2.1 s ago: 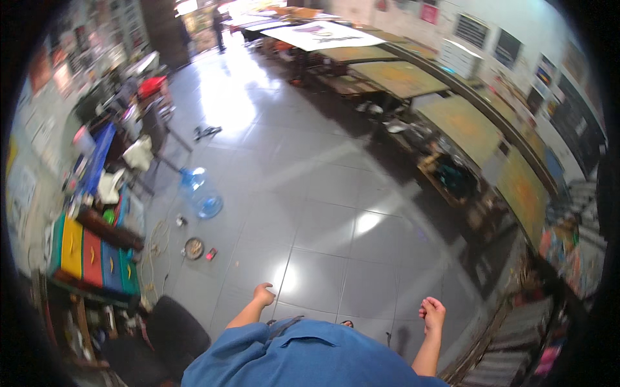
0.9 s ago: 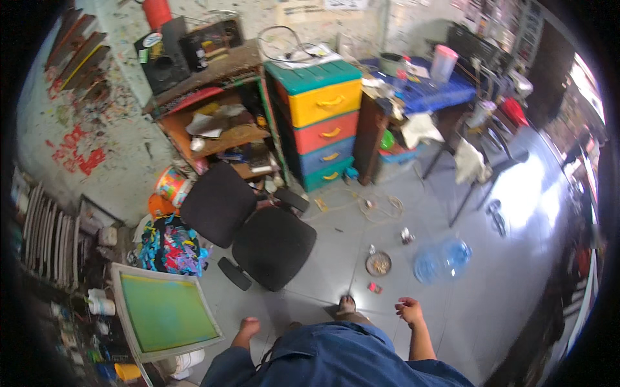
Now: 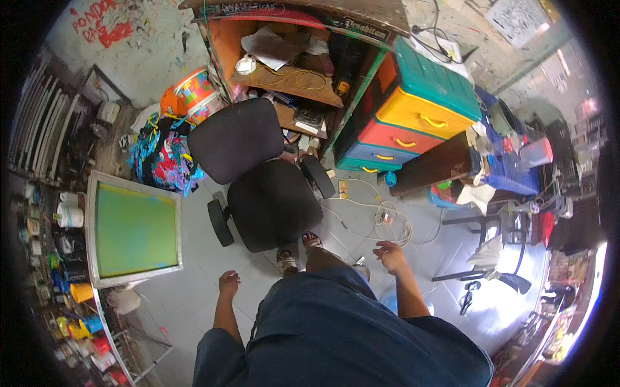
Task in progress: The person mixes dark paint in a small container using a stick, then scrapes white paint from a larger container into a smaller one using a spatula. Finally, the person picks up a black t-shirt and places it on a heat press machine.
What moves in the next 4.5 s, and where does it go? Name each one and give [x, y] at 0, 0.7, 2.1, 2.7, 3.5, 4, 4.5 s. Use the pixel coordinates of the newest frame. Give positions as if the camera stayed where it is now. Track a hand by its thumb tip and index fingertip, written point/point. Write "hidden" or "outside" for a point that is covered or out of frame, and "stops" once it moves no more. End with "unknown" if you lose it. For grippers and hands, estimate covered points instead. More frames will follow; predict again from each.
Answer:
screen printing frame with green mesh: [136, 230] [136, 230] [123, 231] [121, 238] stops
white paint tub with colorful label: [70, 215] [70, 215] [70, 215] [70, 215] [70, 212] [64, 214] [47, 248]
green spatula coated in white paint: hidden hidden hidden hidden [78, 208] [63, 179] [46, 224]
left hand: [234, 275]/[234, 273] [251, 340]/[250, 338] [162, 347]/[163, 347] [115, 308]/[112, 307] [108, 296]/[105, 297] [72, 249]/[64, 252] [59, 250]/[52, 252]
right hand: [373, 252]/[375, 246] [305, 211]/[305, 205] [109, 262]/[110, 248] [90, 223]/[86, 205] [80, 224]/[76, 202] [74, 217]/[72, 204] [64, 248]/[55, 238]

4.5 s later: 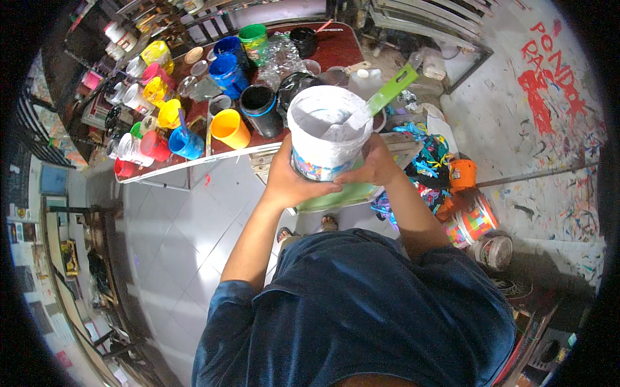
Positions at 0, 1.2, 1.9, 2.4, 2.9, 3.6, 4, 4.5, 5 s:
white paint tub with colorful label: [326, 134] [186, 179] [175, 167] [170, 167] [174, 173] [176, 172] [164, 170] [173, 172] [175, 175]
green spatula coated in white paint: [368, 109] [155, 191] [174, 154] [182, 159] [208, 177] [224, 186] [217, 159] [230, 165] [192, 175]
left hand: [338, 189]/[311, 130] [197, 176]/[152, 159] [188, 170]/[146, 148] [181, 164]/[137, 155] [187, 167]/[140, 160] [188, 172]/[145, 158] [181, 178]/[136, 167] [186, 178]/[141, 166] [193, 184]/[144, 166]
right hand: [338, 184]/[338, 124] [185, 212]/[160, 214] [208, 155]/[183, 155] [219, 164]/[203, 150] [247, 162]/[240, 150] [242, 188]/[260, 196] [286, 131]/[262, 123] [249, 141]/[263, 131] [228, 181]/[219, 170]

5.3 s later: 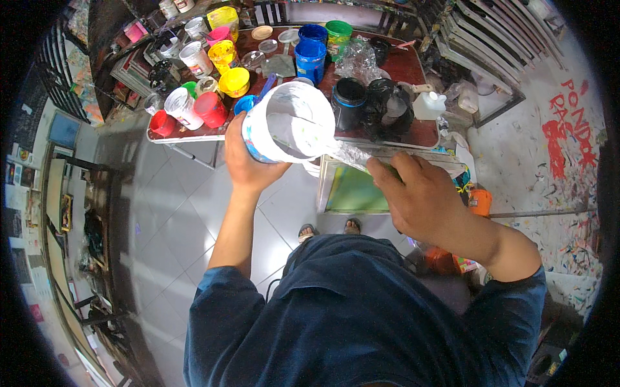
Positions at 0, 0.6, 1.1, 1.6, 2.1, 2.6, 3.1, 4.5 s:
white paint tub with colorful label: [288, 124] [288, 123] [278, 122] [270, 122] [266, 123] [285, 112] [290, 110] [272, 118]
green spatula coated in white paint: [339, 150] [339, 157] [340, 161] [349, 167] [359, 150] [333, 92] [319, 101] [331, 146]
left hand: [294, 151]/[245, 113] [292, 144]/[246, 107] [283, 142]/[240, 109] [278, 145]/[237, 115] [270, 149]/[234, 121] [295, 141]/[259, 111] [298, 139]/[262, 109] [279, 144]/[243, 120]
right hand: [387, 197]/[374, 160] [404, 199]/[388, 169] [422, 207]/[407, 178] [443, 207]/[423, 173] [449, 175]/[435, 153] [388, 132]/[381, 141] [366, 136]/[361, 148] [381, 173]/[383, 188]

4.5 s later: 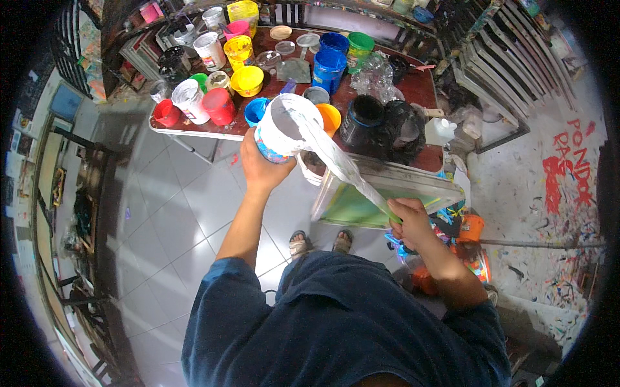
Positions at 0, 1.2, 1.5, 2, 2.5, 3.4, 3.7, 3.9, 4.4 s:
white paint tub with colorful label: [287, 129] [308, 134] [322, 131] [354, 129] [350, 127] [327, 121] [322, 120] [314, 117] [307, 117]
green spatula coated in white paint: [344, 166] [409, 123] [427, 100] [413, 96] [388, 102] [370, 132] [370, 141] [369, 150] [377, 165]
left hand: [290, 156]/[256, 126] [324, 169]/[296, 134] [335, 171]/[308, 134] [358, 174]/[328, 134] [354, 171]/[322, 130] [323, 157]/[298, 123] [318, 154]/[291, 119] [312, 152]/[281, 115] [309, 153]/[278, 118]
right hand: [390, 200]/[390, 214] [471, 174]/[492, 148] [450, 170]/[451, 163] [414, 169]/[413, 175] [404, 175]/[410, 175] [407, 200]/[410, 194] [408, 210]/[410, 202] [409, 217]/[411, 208] [426, 226]/[427, 218]

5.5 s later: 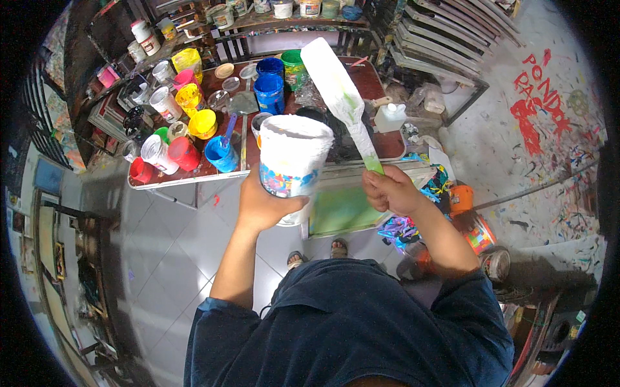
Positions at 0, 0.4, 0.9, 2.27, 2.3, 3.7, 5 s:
white paint tub with colorful label: [293, 164] [293, 161] [289, 147] [293, 157] [292, 157] [265, 141] [232, 142]
green spatula coated in white paint: [345, 104] [328, 112] [343, 118] [328, 119] [327, 121] [273, 140] [341, 128]
left hand: [302, 197]/[280, 166] [304, 194]/[287, 165] [299, 182]/[273, 153] [303, 192]/[273, 163] [302, 193]/[272, 164] [284, 166]/[255, 139] [226, 154]/[199, 120]
right hand: [368, 172]/[375, 187] [359, 173]/[361, 173] [368, 185]/[370, 179] [375, 176]/[380, 171] [376, 178]/[380, 173] [331, 181]/[335, 204] [415, 152]/[427, 145]

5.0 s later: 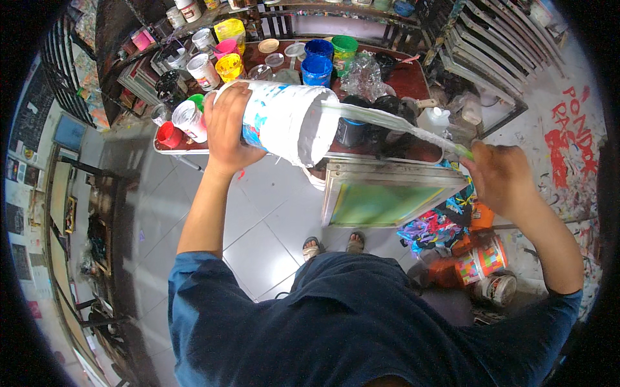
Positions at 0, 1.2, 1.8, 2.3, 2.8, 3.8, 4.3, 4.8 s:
white paint tub with colorful label: [283, 120] [302, 140] [327, 138] [328, 138] [333, 144] [329, 120] [317, 103] [311, 105]
green spatula coated in white paint: [399, 126] [363, 185] [369, 139] [376, 140] [378, 147] [397, 129] [393, 150] [408, 152]
left hand: [272, 131]/[251, 91] [292, 145]/[276, 112] [320, 155]/[301, 106] [314, 160]/[303, 109] [313, 167]/[310, 117] [325, 158]/[301, 113] [312, 137]/[287, 97] [306, 136]/[286, 98]
right hand: [467, 166]/[479, 161] [410, 203]/[423, 229] [425, 164]/[442, 156] [428, 168]/[431, 155] [432, 165]/[435, 155] [446, 184]/[448, 185] [453, 210]/[458, 204] [475, 204]/[478, 192]

